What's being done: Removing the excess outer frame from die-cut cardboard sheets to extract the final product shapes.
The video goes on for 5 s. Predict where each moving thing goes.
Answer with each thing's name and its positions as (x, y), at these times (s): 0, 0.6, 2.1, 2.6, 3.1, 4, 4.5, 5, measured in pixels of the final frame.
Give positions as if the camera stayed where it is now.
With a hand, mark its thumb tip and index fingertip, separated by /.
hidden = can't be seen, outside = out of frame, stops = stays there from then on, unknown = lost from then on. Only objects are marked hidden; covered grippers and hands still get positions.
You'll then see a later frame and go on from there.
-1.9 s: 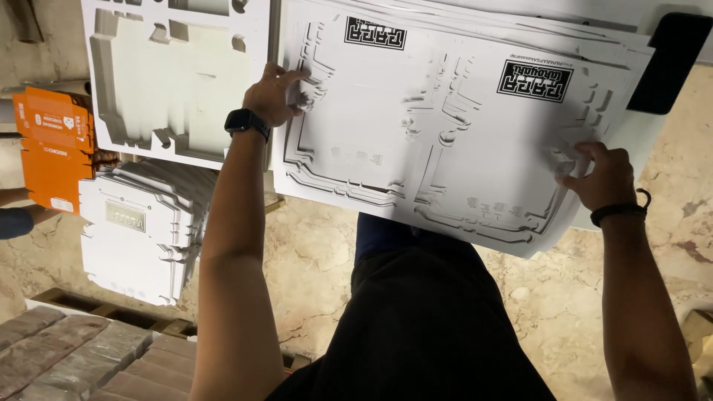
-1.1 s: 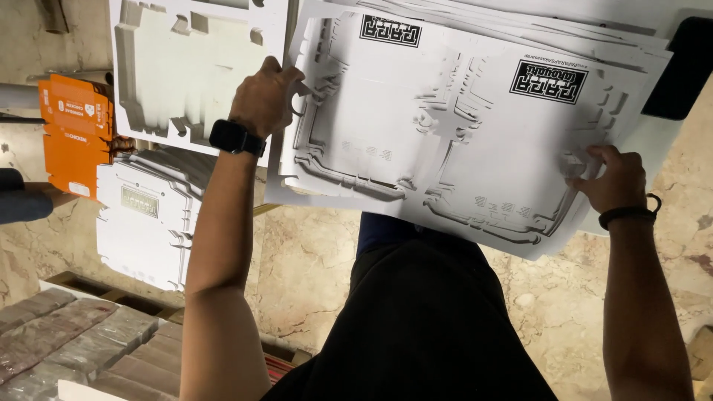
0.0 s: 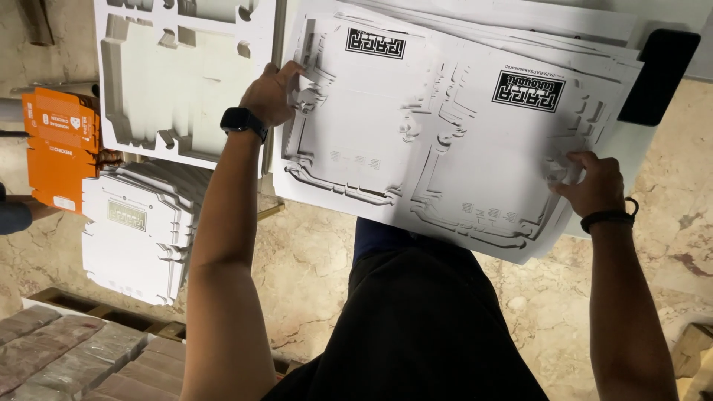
white cardboard offcut frame: (432, 125) (432, 120) (415, 156) (439, 113) (459, 126) (417, 134) (421, 128) (416, 123)
left hand: (284, 109)/(301, 75) (296, 111)/(310, 85) (275, 88)/(316, 54) (237, 89)/(254, 77) (182, 128)/(214, 62) (172, 161)/(203, 106) (213, 131)/(237, 89) (217, 141)/(230, 94)

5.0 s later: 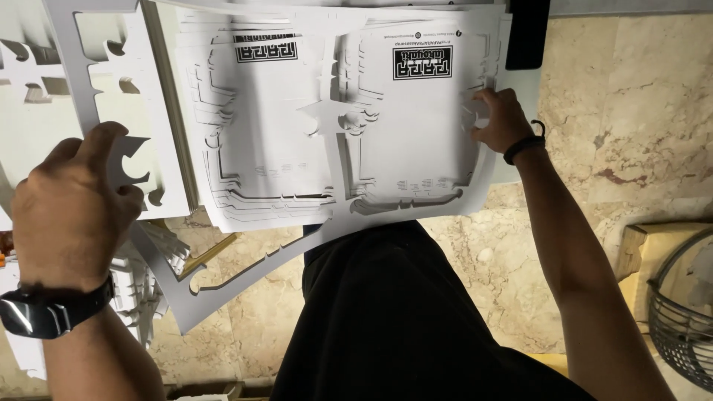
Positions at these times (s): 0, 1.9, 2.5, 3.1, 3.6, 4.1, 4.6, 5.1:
white cardboard offcut frame: (326, 116) outside outside outside (40, 68) (69, 63) (35, 63) (35, 63)
left hand: (118, 187)/(115, 135) outside outside (23, 251)/outside (87, 213)/(60, 217) (109, 198)/(77, 199) (93, 202)/(44, 213) (196, 174)/(184, 157)
right hand: (471, 135)/(473, 101) outside outside outside outside outside (177, 13)/outside (387, 231)/(391, 215)

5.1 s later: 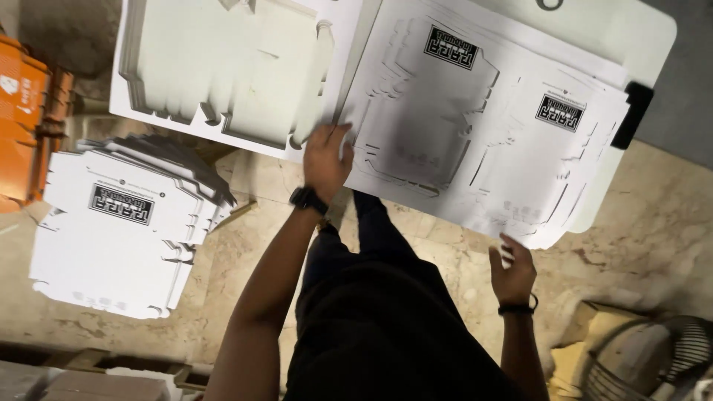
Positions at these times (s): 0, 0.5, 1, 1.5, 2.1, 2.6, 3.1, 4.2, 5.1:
white cardboard offcut frame: (492, 123) (467, 118) (458, 124) (471, 127) (460, 129) (470, 143) (466, 182) (394, 194) outside
left hand: (346, 142)/(349, 123) (370, 91)/(369, 51) (367, 92)/(381, 57) (373, 94)/(385, 61) (385, 83)/(401, 54) (419, 115)/(437, 80) (397, 183)/(405, 132) outside (169, 166)/(125, 125)
right hand: (493, 247)/(503, 234) (537, 249)/(542, 236) (545, 233)/(550, 221) (509, 246)/(515, 234) (524, 237)/(536, 225) (560, 204)/(572, 165) (572, 217)/(581, 188) (601, 173)/(631, 131) outside

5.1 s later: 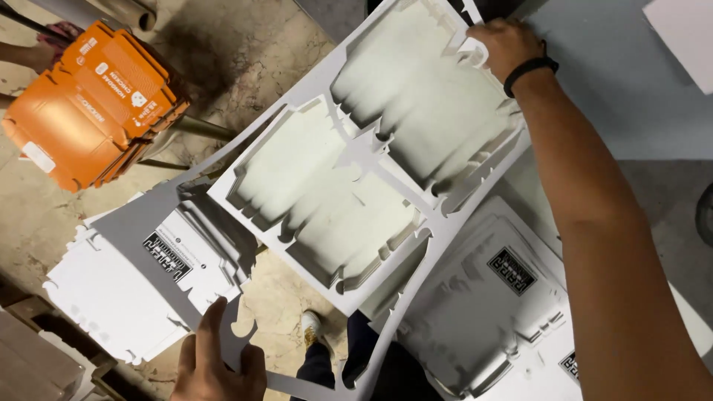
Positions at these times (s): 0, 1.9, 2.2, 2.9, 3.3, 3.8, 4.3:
white cardboard offcut frame: (365, 154) (372, 136) (378, 153) stops
left hand: (237, 354)/(222, 304) (307, 241)/(266, 219) (305, 269)/(270, 250) (433, 283)/(472, 251) (425, 276)/(452, 258) (435, 273)/(446, 257) (423, 275)/(451, 255)

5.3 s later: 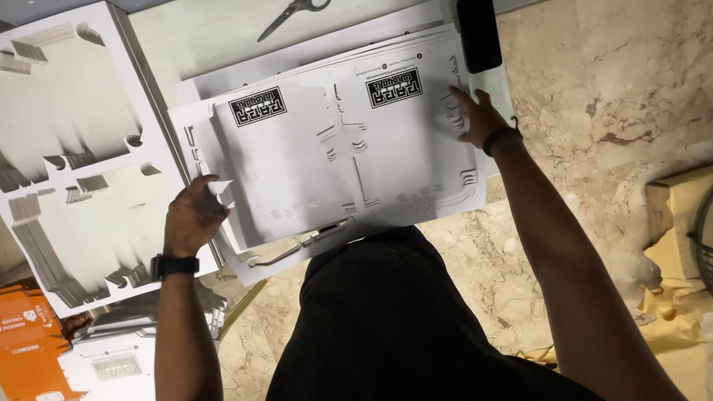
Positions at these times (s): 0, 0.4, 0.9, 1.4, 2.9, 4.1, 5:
white cardboard offcut frame: (343, 145) (339, 136) (343, 137) (345, 137) (334, 124) (313, 145) (132, 238)
left hand: (227, 211)/(219, 179) (219, 220)/(210, 181) (218, 215)/(212, 167) (212, 206)/(213, 162) (100, 196)/(107, 132) (113, 361)/(131, 282) outside
right hand: (462, 139)/(452, 91) (462, 128)/(454, 92) (462, 130)/(463, 86) (475, 177)/(483, 182) (479, 171)/(479, 160) (419, 128)/(412, 100) (251, 1)/(261, 6)

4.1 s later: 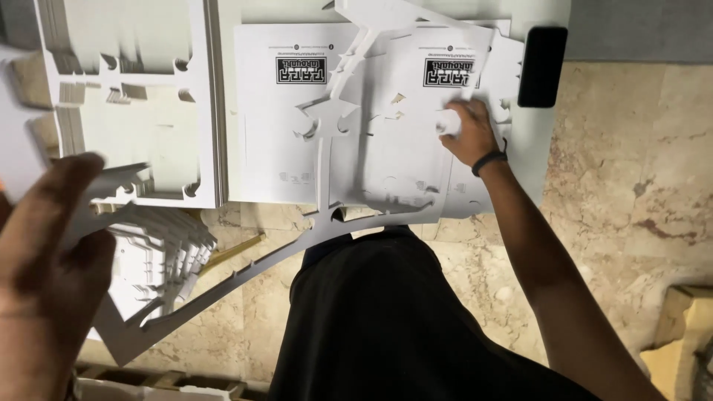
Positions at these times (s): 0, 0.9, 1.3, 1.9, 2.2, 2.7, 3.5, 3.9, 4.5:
white cardboard offcut frame: (329, 115) (127, 145) (52, 118) (88, 78) (99, 75) (120, 75) (133, 69) (123, 71) (123, 71)
left hand: (60, 228)/(98, 163) outside (42, 319)/outside (61, 232)/(22, 218) (74, 219)/(41, 207) (120, 201)/(91, 196) (146, 184)/(127, 180) (132, 189)/(84, 195) (314, 212)/(317, 201)
right hand: (444, 139)/(447, 109) outside outside outside outside outside unknown

